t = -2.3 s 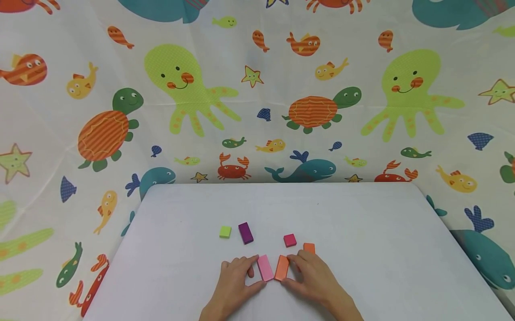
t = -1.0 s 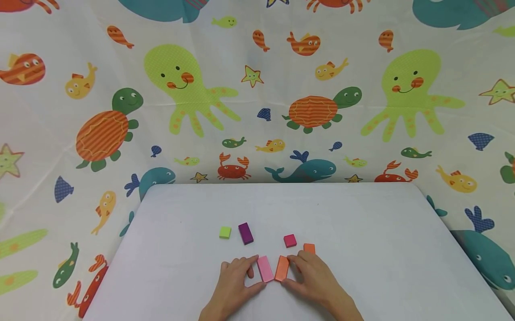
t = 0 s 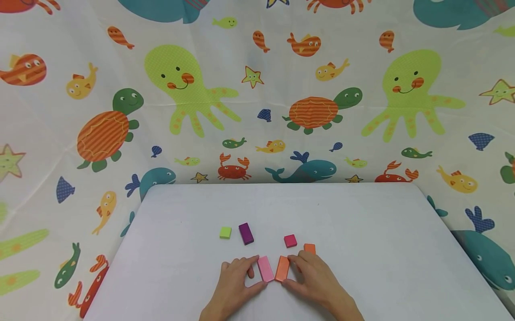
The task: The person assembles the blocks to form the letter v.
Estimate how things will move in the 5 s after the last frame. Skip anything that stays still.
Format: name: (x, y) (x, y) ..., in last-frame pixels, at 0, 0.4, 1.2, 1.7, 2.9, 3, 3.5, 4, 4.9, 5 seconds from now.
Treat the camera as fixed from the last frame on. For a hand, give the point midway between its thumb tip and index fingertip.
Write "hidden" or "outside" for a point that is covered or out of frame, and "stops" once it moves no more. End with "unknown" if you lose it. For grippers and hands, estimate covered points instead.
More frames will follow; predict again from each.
right hand: (283, 273) (283, 273) (283, 272) (284, 268) (295, 263) (296, 263) (299, 262) (302, 261) (305, 258) (306, 258)

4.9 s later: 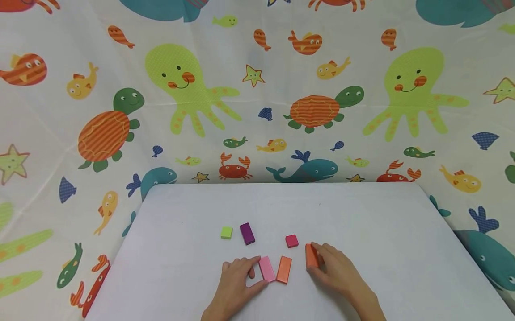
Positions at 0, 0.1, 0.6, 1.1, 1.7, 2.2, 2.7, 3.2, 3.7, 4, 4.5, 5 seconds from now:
orange rectangular block: (311, 256) (311, 255) (312, 255) (310, 257) (306, 259) (302, 259) (298, 255) (297, 252) (295, 248) (294, 246) (294, 243) (293, 242)
small red square block: (292, 241) (292, 241) (292, 241) (292, 241) (292, 241) (292, 241) (292, 241) (290, 237) (289, 234) (288, 232) (288, 230) (288, 227)
right hand: (307, 258) (307, 258) (308, 257) (307, 259) (303, 262) (298, 262) (294, 258) (293, 255) (292, 251) (290, 249) (289, 247) (289, 244)

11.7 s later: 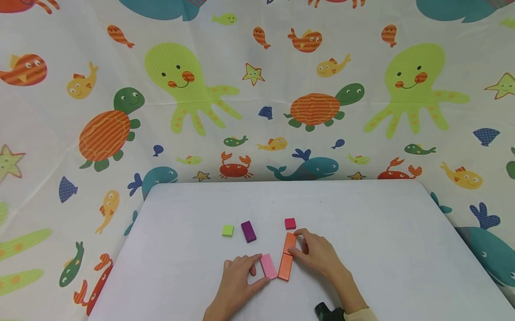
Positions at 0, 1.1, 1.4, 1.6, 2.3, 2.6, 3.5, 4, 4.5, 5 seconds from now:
right hand: (288, 244) (288, 244) (288, 244) (288, 244) (287, 243) (287, 243) (289, 242) (289, 237) (288, 229) (287, 226)

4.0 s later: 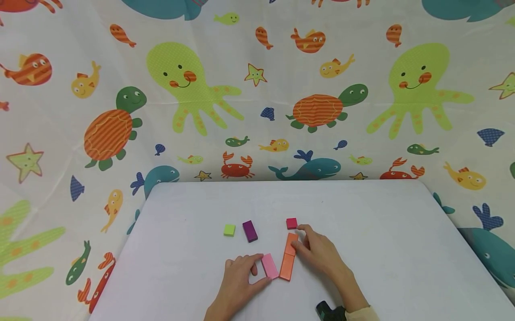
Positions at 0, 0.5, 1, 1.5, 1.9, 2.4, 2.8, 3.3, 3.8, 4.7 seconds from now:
right hand: (291, 237) (290, 230) (289, 227) stops

